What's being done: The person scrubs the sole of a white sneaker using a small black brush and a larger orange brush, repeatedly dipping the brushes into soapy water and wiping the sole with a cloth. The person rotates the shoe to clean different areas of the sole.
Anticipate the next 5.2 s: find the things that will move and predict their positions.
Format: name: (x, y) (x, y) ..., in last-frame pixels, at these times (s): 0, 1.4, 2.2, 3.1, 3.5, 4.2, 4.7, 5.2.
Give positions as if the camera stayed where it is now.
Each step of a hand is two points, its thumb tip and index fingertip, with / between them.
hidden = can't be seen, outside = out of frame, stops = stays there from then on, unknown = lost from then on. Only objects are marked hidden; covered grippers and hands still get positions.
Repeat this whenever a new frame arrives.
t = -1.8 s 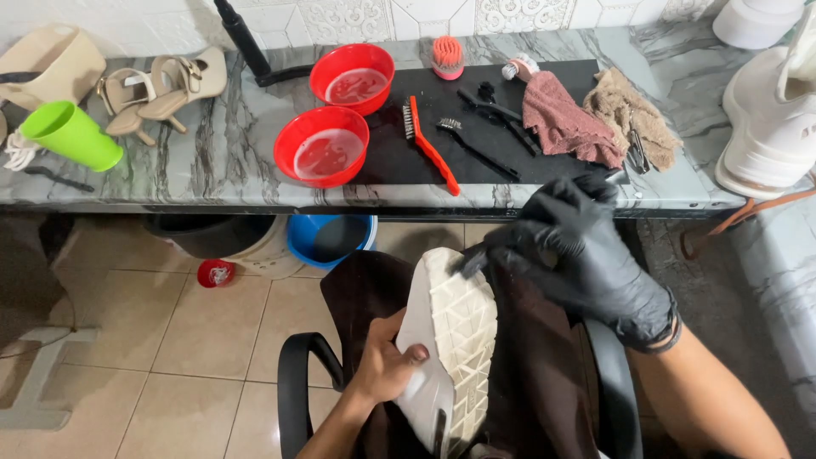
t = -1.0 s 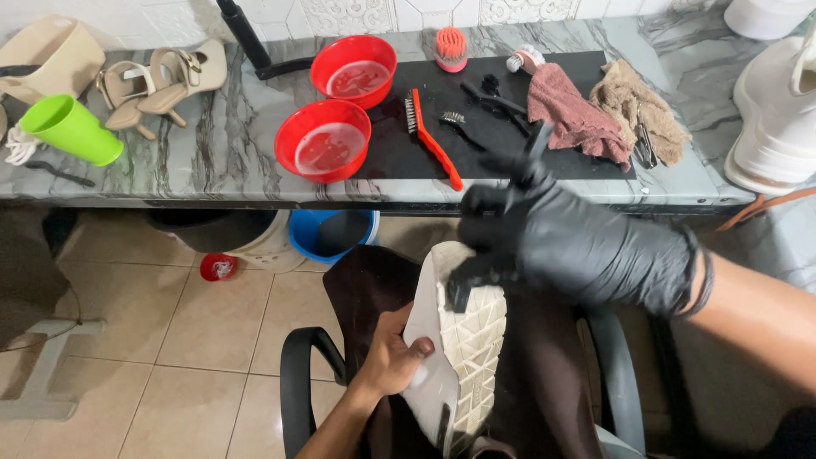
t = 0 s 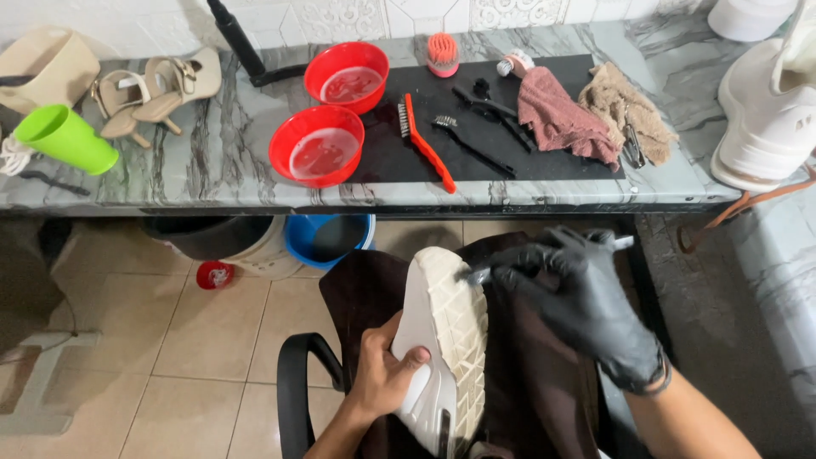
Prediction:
white sneaker: (444, 347) (443, 353) (449, 356) (445, 355) (435, 356) (434, 357) (412, 346) (421, 352)
small black brush: (525, 261) (503, 282) (518, 217) (488, 272) (525, 325) (487, 303) (505, 318) (507, 295)
left hand: (426, 354)/(436, 322) (410, 361)/(437, 333) (415, 357)/(438, 348) (414, 353)/(440, 341) (407, 370)/(424, 341) (411, 371)/(413, 353) (373, 354)/(390, 353) (381, 364)/(398, 363)
right hand: (499, 277)/(491, 261) (478, 299)/(467, 284) (474, 208)/(517, 223) (432, 297)/(480, 294) (521, 328)/(512, 278) (472, 295)/(474, 291) (490, 319)/(497, 308) (494, 307)/(485, 289)

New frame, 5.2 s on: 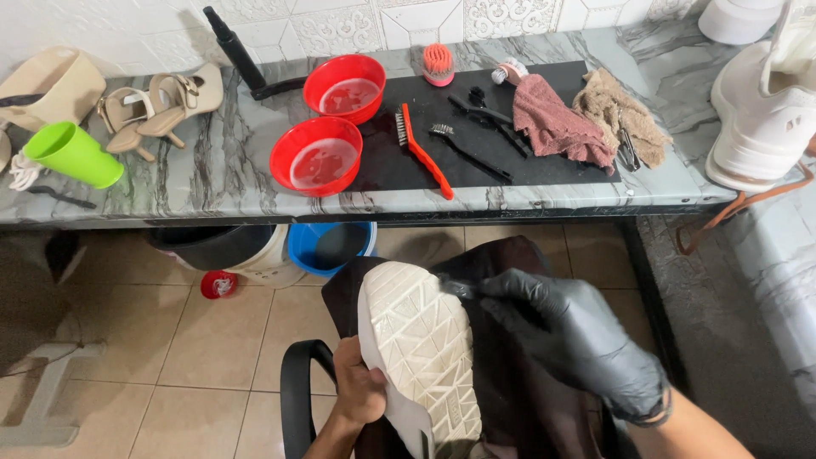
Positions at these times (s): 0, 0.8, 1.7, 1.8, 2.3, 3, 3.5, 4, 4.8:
white sneaker: (420, 357) (426, 357) (438, 361) (434, 361) (427, 358) (413, 345) (400, 344) (416, 360) (449, 353)
small black brush: (504, 300) (394, 162) (411, 226) (410, 231) (407, 211) (392, 68) (363, 97) (444, 183) (537, 286)
left hand: (380, 369)/(398, 369) (385, 368)/(405, 366) (388, 352)/(431, 330) (382, 351)/(426, 322) (377, 351)/(422, 317) (365, 353)/(410, 316) (354, 358)/(391, 325) (369, 354)/(412, 339) (428, 343)/(439, 354)
right hand: (491, 311)/(482, 294) (395, 170)/(364, 174) (374, 263)/(401, 252) (375, 251)/(398, 253) (375, 235)/(388, 235) (402, 76)/(386, 68) (372, 102)/(354, 91) (435, 179)/(434, 179) (517, 291)/(517, 293)

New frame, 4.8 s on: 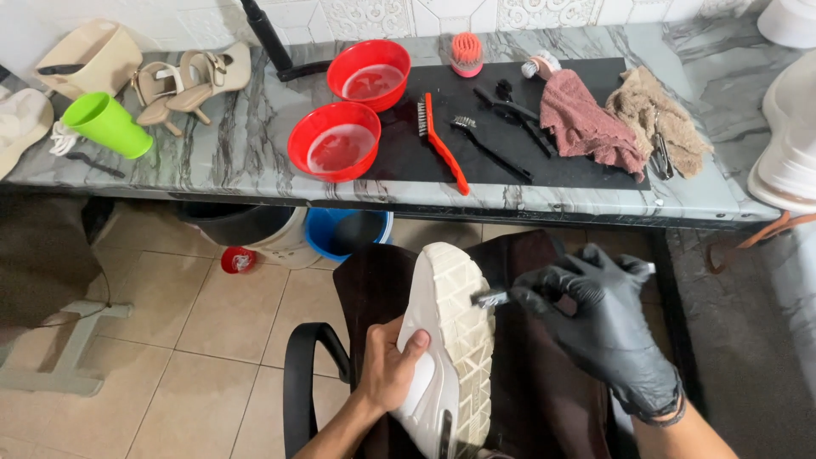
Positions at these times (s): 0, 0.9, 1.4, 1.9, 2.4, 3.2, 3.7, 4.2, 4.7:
white sneaker: (446, 347) (438, 349) (437, 348) (438, 349) (429, 350) (449, 355) (455, 355) stops
small black brush: (542, 287) (526, 288) (509, 297) (493, 306) (545, 270) (543, 236) (474, 262) (474, 231) (490, 219)
left hand: (424, 336)/(437, 347) (415, 337)/(433, 334) (410, 335)/(395, 361) (407, 340)/(401, 359) (390, 342)/(417, 341) (403, 340)/(438, 340) (410, 330)/(449, 330) (406, 334)/(444, 329) (411, 331)/(436, 327)
right hand: (520, 290)/(520, 293) (508, 290)/(509, 287) (486, 301)/(484, 298) (472, 312)/(470, 307) (521, 271)/(524, 271) (503, 223)/(543, 244) (426, 277)/(468, 277) (433, 231)/(463, 241) (447, 221)/(480, 227)

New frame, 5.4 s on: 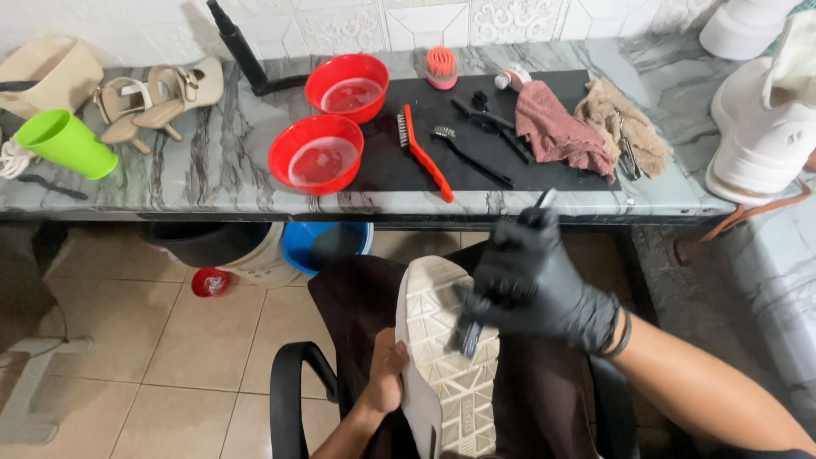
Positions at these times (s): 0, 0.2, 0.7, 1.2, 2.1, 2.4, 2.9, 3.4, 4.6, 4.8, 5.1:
white sneaker: (447, 360) (451, 363) (452, 357) (435, 360) (431, 352) (430, 352) (421, 350) (438, 357) (436, 359) (439, 360) (437, 353)
small black brush: (495, 287) (510, 241) (484, 226) (484, 337) (460, 320) (465, 310) (501, 268) (440, 211) (428, 271) (439, 256) (473, 145)
left hand: (406, 342)/(440, 345) (410, 342)/(444, 340) (410, 340)/(443, 337) (415, 362)/(429, 358) (403, 345)/(400, 366) (405, 335)/(409, 356) (376, 328)/(401, 347) (395, 332)/(415, 354) (398, 334)/(406, 357) (401, 339)/(410, 364) (396, 338)/(421, 353)
right hand: (457, 281)/(500, 296) (466, 231)/(508, 246) (434, 241)/(483, 235) (477, 338)/(477, 329) (447, 331)/(449, 310) (453, 318)/(451, 302) (491, 278)/(484, 270) (398, 228)/(422, 233) (387, 283)/(427, 294) (400, 269)/(439, 286) (465, 124)/(482, 123)

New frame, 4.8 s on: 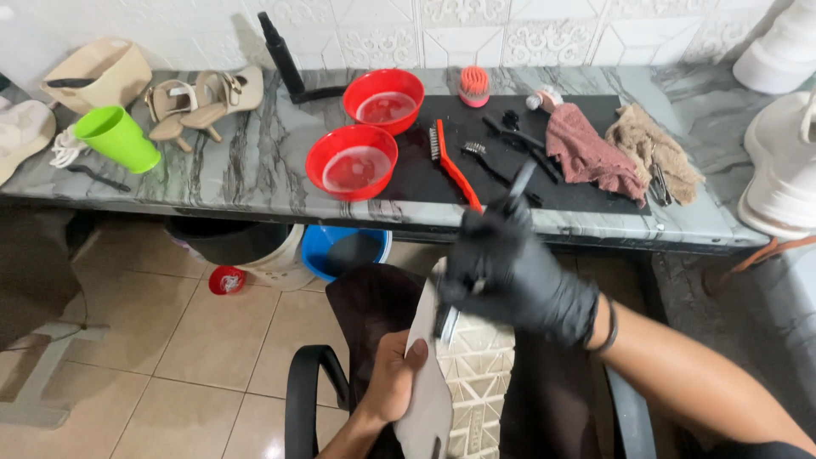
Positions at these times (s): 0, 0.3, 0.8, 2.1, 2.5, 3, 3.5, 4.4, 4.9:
white sneaker: (459, 367) (459, 360) (452, 350) (476, 345) (467, 347) (462, 341) (442, 323) (405, 274) (410, 289)
small black brush: (477, 261) (506, 157) (501, 151) stops
black brush: (516, 135) (516, 135) (516, 135) (516, 135) (516, 135) (516, 135) (516, 135) (460, 21) (367, 77)
pink cloth: (592, 154) (592, 154) (574, 127) (530, 255) (510, 274) (523, 267) (605, 132) (634, 135) (634, 135)
left hand: (424, 343)/(429, 369) (420, 342)/(442, 359) (413, 335)/(432, 354) (458, 348)/(467, 332) (444, 337)/(442, 356) (427, 337)/(424, 353) (402, 327)/(409, 341) (377, 289)/(393, 259) (399, 306)/(412, 249)
right hand: (434, 273)/(471, 292) (498, 136)/(513, 137) (572, 140)/(598, 124) (517, 229)/(511, 217) (503, 276)/(489, 248) (506, 234)/(491, 222) (607, 126)/(627, 95) (489, 117)/(478, 107) (430, 161)/(414, 144)

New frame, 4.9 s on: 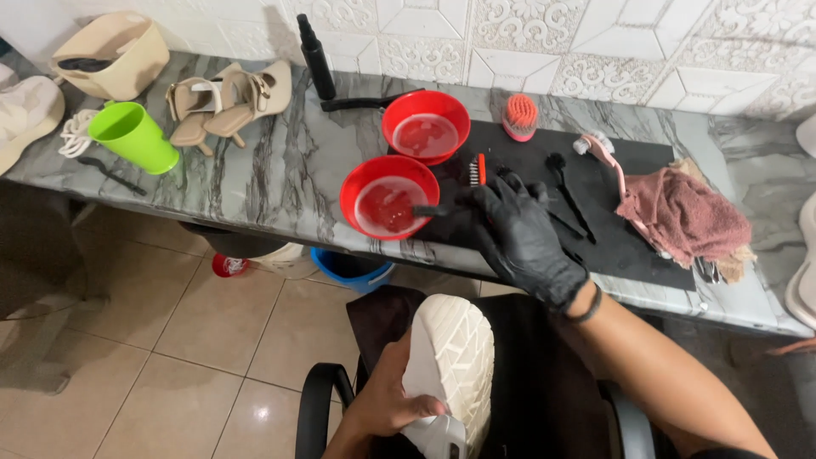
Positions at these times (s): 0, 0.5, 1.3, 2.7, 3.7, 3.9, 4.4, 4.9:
white sneaker: (450, 374) (485, 434) outside (480, 451) (484, 453) (482, 451) (484, 439) (466, 408)
black brush: (462, 209) (558, 369) (595, 360) (567, 341) (560, 335) (551, 351) (576, 209) (560, 189)
pink cloth: (685, 214) (685, 214) (685, 214) (685, 214) (685, 214) (685, 214) (685, 214) (669, 202)
left hand: (443, 404)/(450, 318) outside/(494, 361) outside/(512, 395) outside/(486, 405) outside/(472, 442) outside/(474, 446) outside/(461, 429) (458, 422)/(467, 380)
right hand: (475, 220)/(461, 201) (546, 328)/(575, 365) (577, 314)/(601, 360) (548, 309)/(575, 346) (538, 308)/(564, 345) (534, 322)/(556, 359) (576, 214)/(579, 210) (715, 187)/(713, 187)

